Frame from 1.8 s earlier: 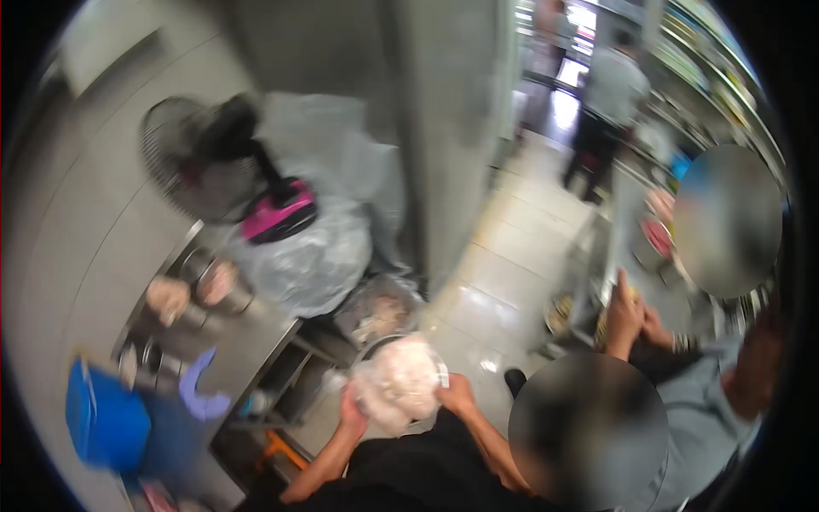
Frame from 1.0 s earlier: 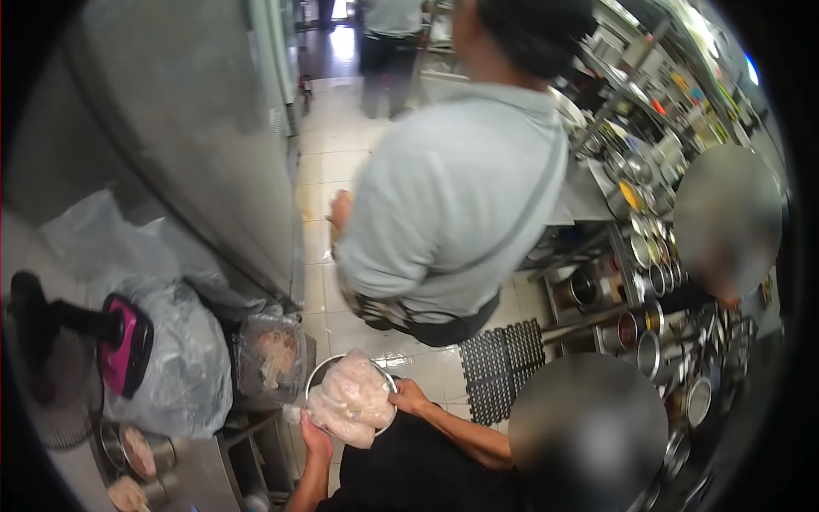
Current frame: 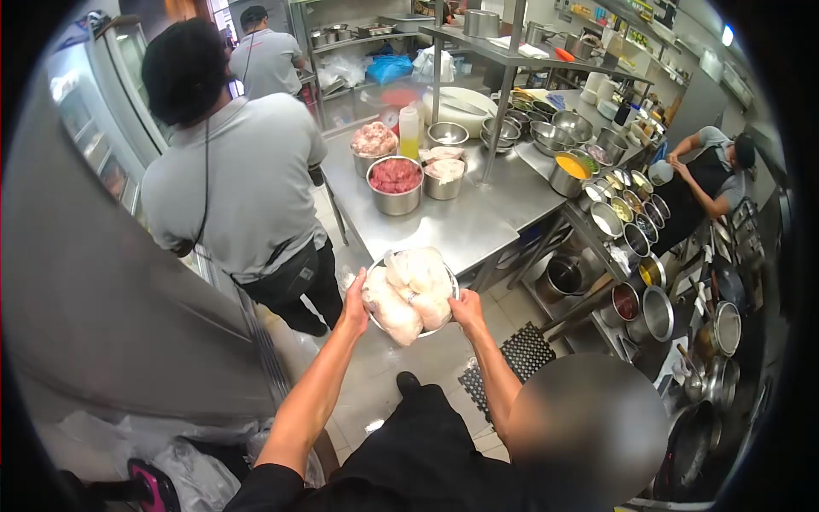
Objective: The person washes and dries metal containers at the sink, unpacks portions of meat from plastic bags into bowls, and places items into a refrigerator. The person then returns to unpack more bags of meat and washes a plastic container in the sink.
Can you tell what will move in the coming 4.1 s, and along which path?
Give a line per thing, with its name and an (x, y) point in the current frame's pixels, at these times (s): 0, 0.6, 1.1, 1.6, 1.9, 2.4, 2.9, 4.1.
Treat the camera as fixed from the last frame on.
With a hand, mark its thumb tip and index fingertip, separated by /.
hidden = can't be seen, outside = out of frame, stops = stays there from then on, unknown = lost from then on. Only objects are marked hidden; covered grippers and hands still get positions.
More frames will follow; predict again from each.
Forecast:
steel mixing bowl: (411, 294) (424, 234) (431, 242) (428, 238) stops
bag of raw chicken: (424, 283) (439, 233) (450, 239) (447, 236) (442, 234) (432, 229) (433, 225) (426, 213)
bag of raw chicken: (390, 308) (418, 261) (437, 271) (433, 268) (424, 264) (414, 258) (410, 250) (402, 237)
left hand: (363, 268)/(382, 269) (340, 286)/(337, 289) (209, 265)/(200, 263) (218, 247)/(213, 243) (303, 372)/(302, 377) (327, 429)/(326, 430) (371, 465)/(372, 468) (141, 224)/(128, 220)
right hand: (449, 298)/(446, 298) (460, 237)/(468, 243) (471, 239)/(472, 238) (469, 236)/(469, 236) (466, 233)/(467, 233) (460, 230)/(463, 230) (461, 231)/(466, 234) (293, 219)/(290, 220)

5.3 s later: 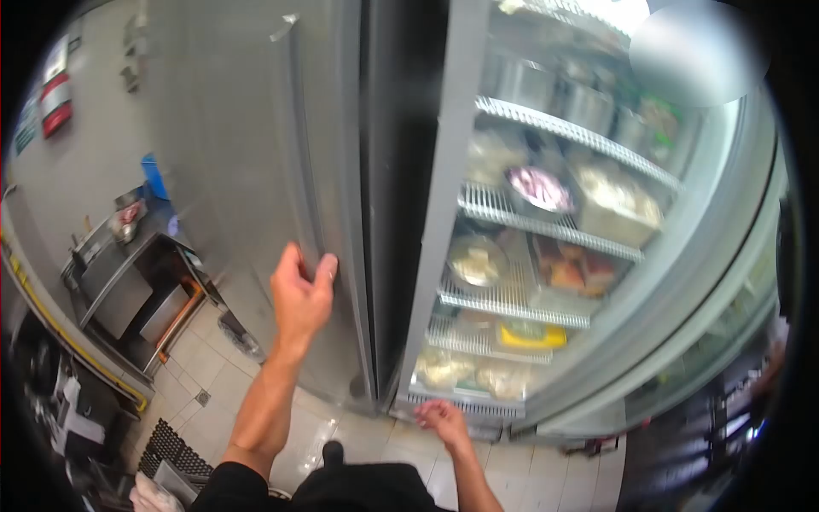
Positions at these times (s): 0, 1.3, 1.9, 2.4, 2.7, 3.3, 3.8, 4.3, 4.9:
bag of raw chicken: outside outside outside (135, 492) (114, 480) (259, 322) hidden hidden hidden
gray freezer door: (256, 179) (135, 323) (165, 301) stops
left hand: (326, 254)/(305, 272) (93, 429)/(93, 419) (148, 477)/(136, 482) (147, 474)/(131, 471) (136, 467)/(119, 466) (231, 335)/(228, 311) (252, 353)/(247, 340) (246, 389)/(242, 380) (237, 391)/(231, 383)
right hand: (425, 408)/(423, 405) (254, 377)/(257, 376) (218, 404)/(219, 404) (218, 413)/(220, 413) (206, 415)/(205, 413) (279, 330)/(273, 320) (344, 128)/(341, 129) (344, 146)/(352, 147) (346, 147)/(358, 141)

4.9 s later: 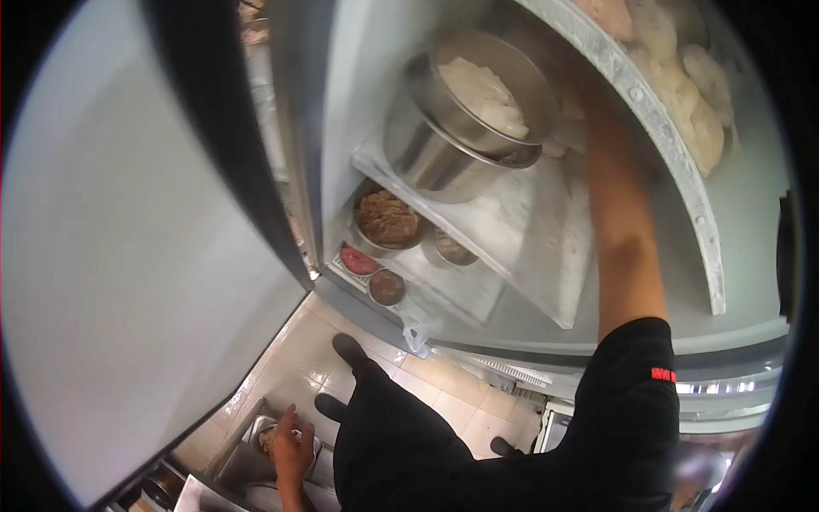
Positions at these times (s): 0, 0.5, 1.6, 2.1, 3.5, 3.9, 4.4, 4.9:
bag of raw chicken: outside outside outside (591, 207) hidden hidden hidden hidden
left hand: (310, 426)/(292, 407) outside outside (475, 477)/(475, 438) (287, 454)/(272, 441) outside outside outside
right hand: (570, 59)/(583, 60) (565, 115)/(581, 107) outside (635, 246)/(627, 203) (523, 249)/(558, 234) (334, 397)/(314, 383) (335, 393)/(320, 382) (260, 496)/(239, 477)

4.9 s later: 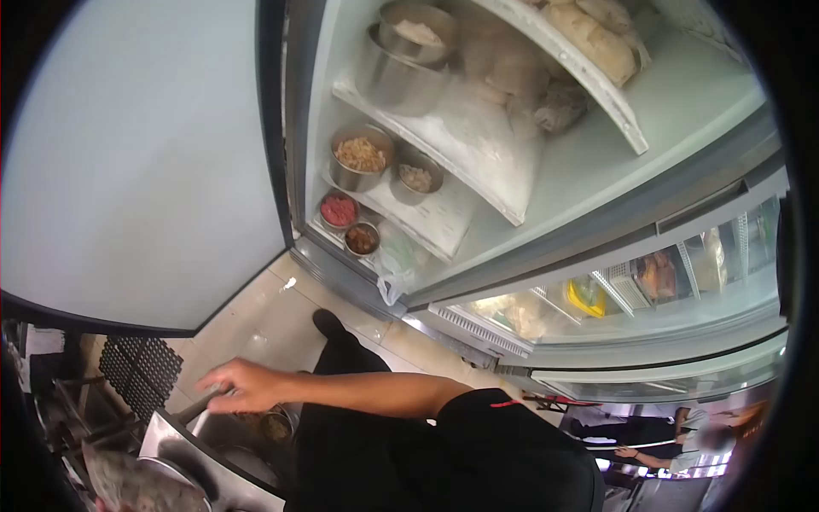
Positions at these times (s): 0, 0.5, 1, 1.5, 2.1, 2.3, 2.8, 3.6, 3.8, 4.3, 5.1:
bag of grayish seafood: (138, 484) (329, 238) (673, 11) (640, 12) (637, 21) (637, 21) (637, 21) (637, 21) hidden hidden hidden
gray freezer door: (147, 166) (147, 166) (147, 166) (147, 166) (104, 126) (107, 85) (91, 112) (65, 182) (142, 132) (432, 115) (432, 115)
left hand: (113, 505)/(107, 501) (323, 276)/(301, 237) (401, 210)/(362, 123) (140, 327)/(127, 315) (40, 333)/(49, 315) (32, 326)/(41, 299) (70, 402)/(72, 371) (180, 492)/(159, 455) (231, 499)/(221, 471) (269, 469)/(260, 465) (193, 486)/(192, 480)
right hand: (216, 404)/(198, 383) (353, 318)/(338, 267) (699, 47)/(679, 17) (641, 15)/(644, 26) outside (481, 138)/(493, 100) (365, 285)/(358, 258) (378, 350)/(361, 336) (377, 356)/(359, 340) (397, 360)/(394, 347) (405, 342)/(414, 325)

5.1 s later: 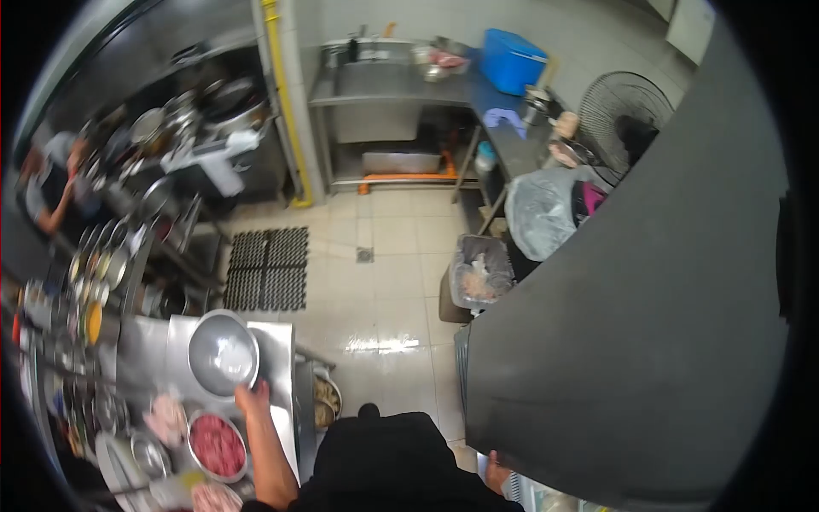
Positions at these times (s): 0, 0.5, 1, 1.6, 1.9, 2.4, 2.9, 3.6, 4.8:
steel mixing bowl: (224, 355) (285, 248) (349, 137) (408, 85) (440, 85) (455, 88) (486, 92) stops
steel bowl with bagged beige meat: hidden (453, 48) (453, 48) (453, 48) (453, 48) (453, 48) (453, 48) (456, 48) (525, 33)
left hand: (243, 377)/(244, 374) (290, 279)/(291, 278) (345, 154)/(350, 158) (396, 88)/(394, 93) (427, 83)/(425, 87) (428, 78)/(422, 84) (417, 71)/(408, 73) (433, 39)/(430, 43) (458, 39)/(453, 36)
right hand: (491, 450)/(503, 446) (510, 418)/(498, 427) (441, 197)/(442, 201) (430, 116)/(433, 121) (454, 94)/(458, 97) (472, 83)/(475, 85) (473, 56)/(480, 58) (467, 50)/(465, 51) (512, 33)/(516, 36)

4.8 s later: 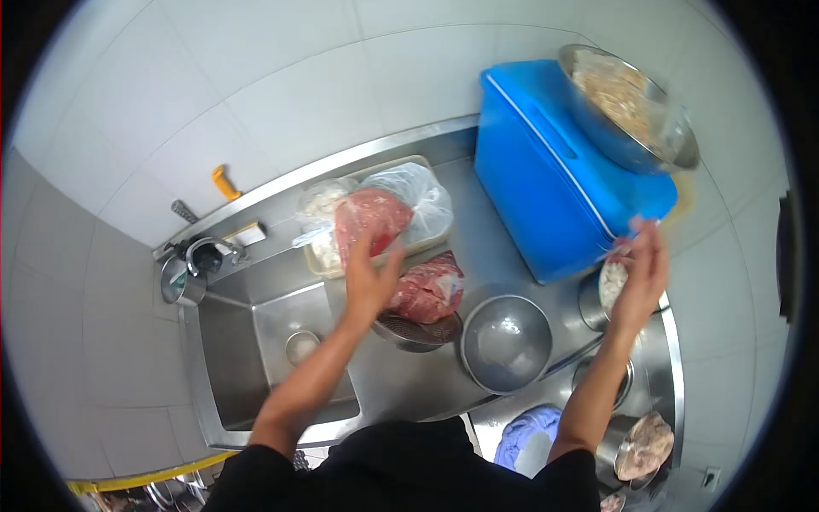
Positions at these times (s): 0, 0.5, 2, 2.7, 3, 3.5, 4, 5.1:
steel strainer bowl: (416, 320) (396, 340) (364, 343) stops
clear bag of sliced red meat: (429, 288) (395, 305) (332, 345) (337, 317) (339, 306) (351, 303) (356, 331) (348, 302)
left hand: (403, 246)/(380, 220) (367, 350)/(361, 332) (308, 281)/(319, 275) (324, 290)/(317, 273) (308, 257)/(304, 255) (311, 266)/(327, 257) (334, 293)/(339, 282) (345, 290)/(356, 286)
right hand: (647, 232)/(645, 216) (413, 314)/(409, 271) (309, 309)/(317, 299) (335, 300)/(341, 291) (378, 298)/(387, 283) (372, 300)/(378, 274) (375, 282)/(372, 277) (354, 305)/(356, 290)

